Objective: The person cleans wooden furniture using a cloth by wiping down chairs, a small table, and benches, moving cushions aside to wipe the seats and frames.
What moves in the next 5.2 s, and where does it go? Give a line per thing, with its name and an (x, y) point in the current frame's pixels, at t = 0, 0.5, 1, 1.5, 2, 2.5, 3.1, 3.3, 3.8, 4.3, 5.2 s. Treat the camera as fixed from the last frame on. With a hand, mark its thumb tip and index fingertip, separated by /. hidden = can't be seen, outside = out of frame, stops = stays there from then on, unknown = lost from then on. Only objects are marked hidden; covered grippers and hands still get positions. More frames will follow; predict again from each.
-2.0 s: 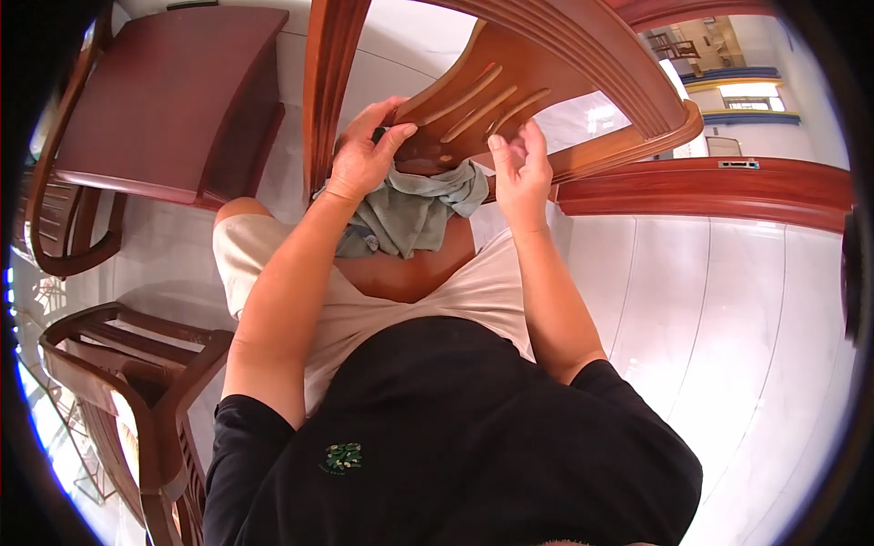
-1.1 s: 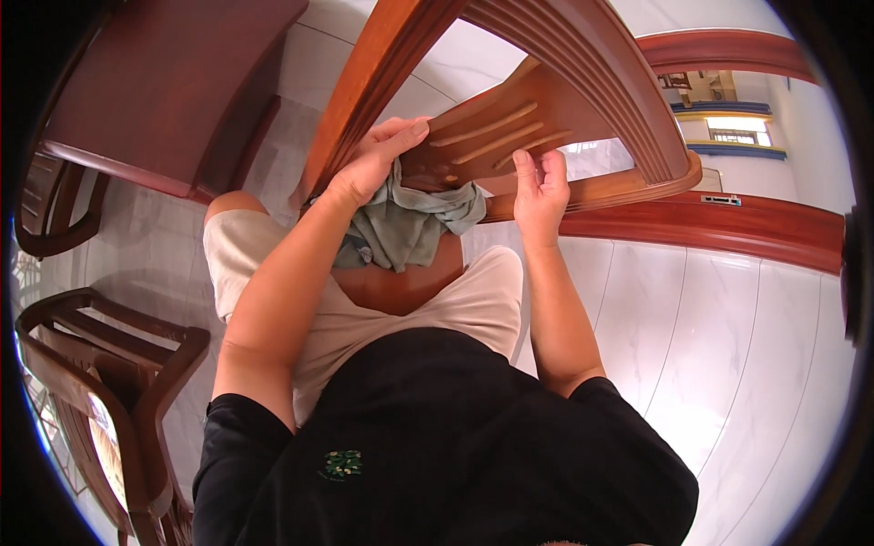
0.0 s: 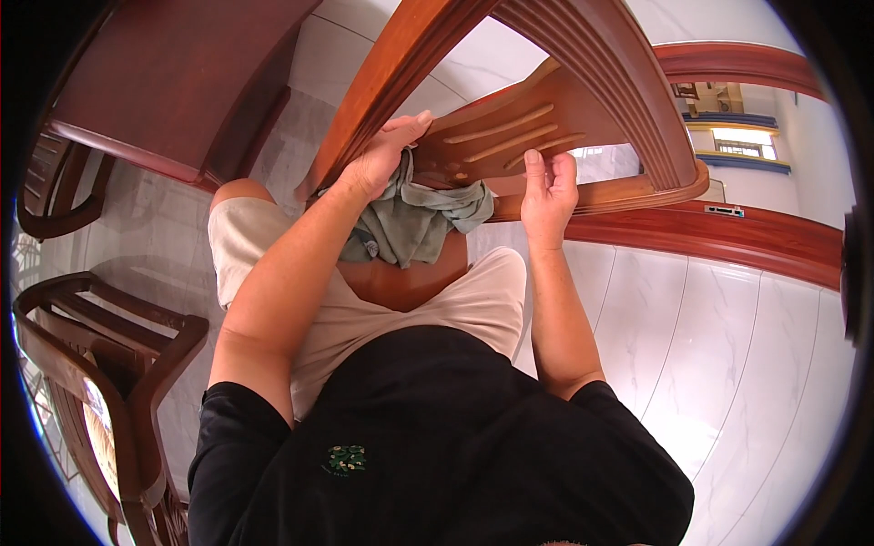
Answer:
gray-green cleaning cloth: (411, 221) (411, 221) (411, 221) (411, 221) (411, 221) (411, 221) (410, 224) (409, 228) (412, 256) (494, 206) (413, 248)
left hand: (425, 116)/(433, 122) (423, 117)/(437, 119) (431, 169)/(432, 109) (424, 164)/(425, 114) (421, 164)/(424, 116) (410, 168)/(417, 116) (381, 247)/(408, 229) (363, 248)/(392, 234) (383, 286)/(401, 268) (403, 153)/(460, 128) (368, 274)/(381, 255)
right hand: (533, 151)/(538, 156) (533, 151)/(538, 159) (532, 150)/(537, 154) (502, 162)/(521, 137) (455, 174)/(483, 147) (462, 208)/(474, 181) (452, 296)/(452, 288) (462, 304)/(460, 298) (482, 289)/(489, 273) (610, 241)/(622, 225) (511, 272)/(500, 257)

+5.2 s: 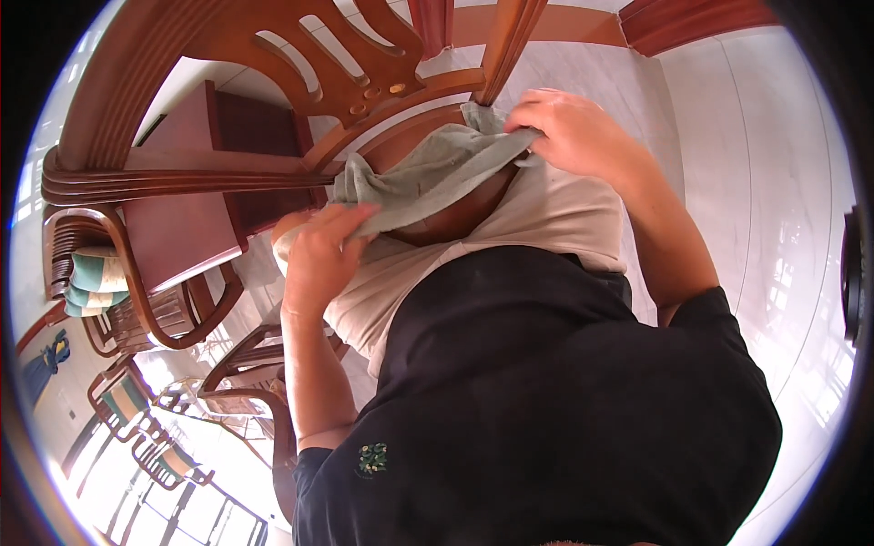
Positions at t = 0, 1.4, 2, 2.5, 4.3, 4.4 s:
gray-green cleaning cloth: (426, 177) (421, 161) (425, 156) (425, 157) (418, 161) (418, 161)
left hand: (372, 238)/(374, 215) (393, 194)/(390, 163) (393, 192)/(390, 162) (393, 191)/(389, 162) (307, 91)/(287, 75) (309, 91)/(294, 77)
right hand: (545, 138)/(519, 129) (409, 119)/(432, 105) (395, 91)/(426, 78) (398, 91)/(426, 79) (388, 41)/(386, 23) (388, 41)/(386, 24)

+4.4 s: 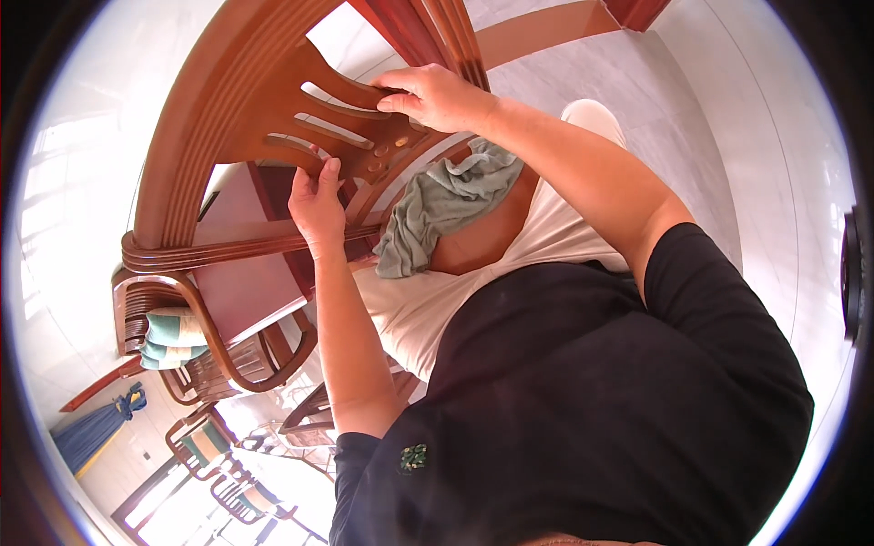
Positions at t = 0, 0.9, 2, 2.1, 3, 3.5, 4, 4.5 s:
gray-green cleaning cloth: (442, 199) (442, 199) (442, 199) (442, 199) (444, 183) (413, 199) (421, 211) (438, 177)
left hand: (333, 157)/(319, 147) (335, 157)/(326, 149) (412, 205)/(356, 183) (414, 214)/(363, 186) (426, 235)/(413, 208) (428, 233)/(408, 217) (422, 225)/(408, 218) (430, 227)/(421, 217)
right hand: (383, 102)/(378, 86) (384, 103)/(380, 86) (478, 166)/(452, 135) (481, 169)/(463, 152) (471, 150)/(466, 141) (438, 211)/(411, 188) (409, 191)/(419, 168) (465, 131)/(465, 111)

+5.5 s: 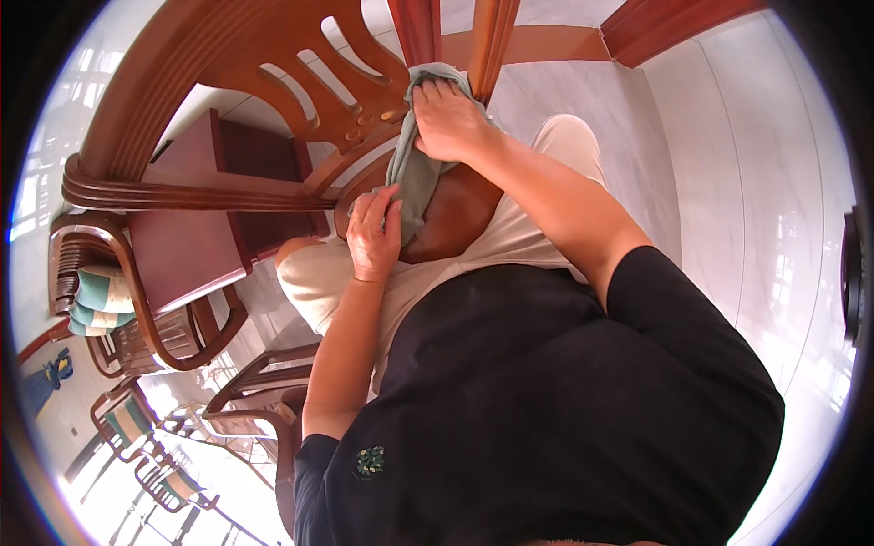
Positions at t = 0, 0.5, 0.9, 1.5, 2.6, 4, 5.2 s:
gray-green cleaning cloth: (418, 164) (410, 162) (414, 162) (405, 185) (410, 191) (400, 186) (410, 193)
left hand: (393, 204)/(393, 189) (406, 214)/(390, 178) (403, 210)/(391, 177) (398, 211)/(372, 176) (406, 200)/(382, 183) stops
right hand: (420, 142)/(419, 95) (430, 140)/(423, 95) (431, 130)/(424, 98) (410, 184)/(391, 165) (402, 159)/(383, 124) (414, 163)/(391, 122) (397, 159)/(390, 123)

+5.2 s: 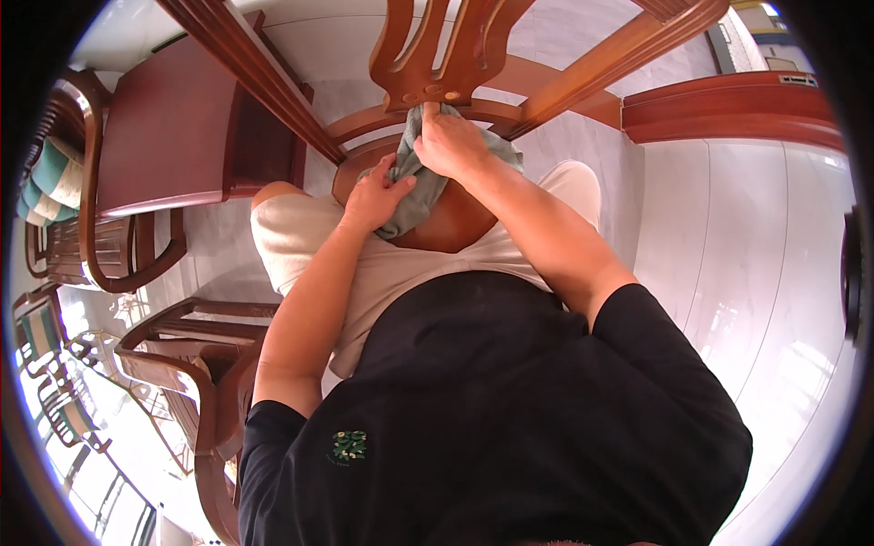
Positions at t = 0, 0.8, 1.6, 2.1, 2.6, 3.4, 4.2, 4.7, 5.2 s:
gray-green cleaning cloth: (422, 177) (409, 145) (453, 165) (622, 31) (604, 61) (615, 26) (589, 1) (426, 39) (673, 81)
left hand: (415, 181)/(392, 156) (393, 170)/(383, 151) (365, 179)/(350, 161) (204, 16)/outside unknown
right hand: (425, 139)/(434, 104) (351, 156)/(344, 133) (522, 151)/(522, 134) outside (660, 31)/(631, 9) outside unknown

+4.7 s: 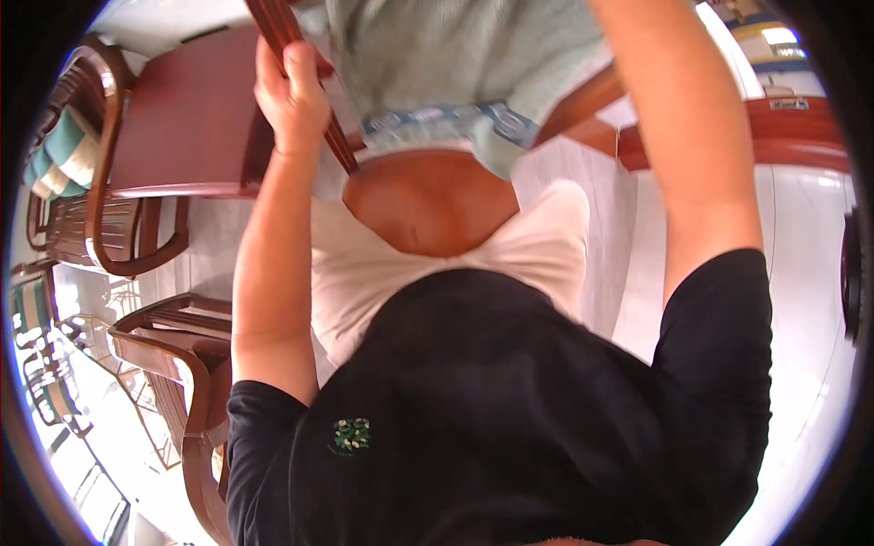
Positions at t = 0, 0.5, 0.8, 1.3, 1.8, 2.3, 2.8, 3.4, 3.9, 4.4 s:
gray-green cleaning cloth: (451, 68) (658, 112) (437, 202) (468, 179) (459, 181) (464, 175) (433, 198) (265, 216) (222, 196) (265, 226)
left hand: (300, 39)/(302, 30) (306, 34)/(322, 49) (314, 30)/(323, 44) (290, 41)/(282, 21) (300, 44)/(291, 22) (296, 39)/(290, 20) (349, 113)/(281, 85) (243, 203)/(265, 187) (236, 244)/(203, 181) (224, 240)/(207, 210)
right hand: outside (807, 137)/(784, 91) (431, 162)/(426, 176) (432, 183)/(435, 149) (359, 186)/(363, 151) (374, 166)/(383, 160) (450, 174)/(448, 173) (271, 196)/(281, 165) (228, 127)/(245, 136) (259, 201)/(273, 204)

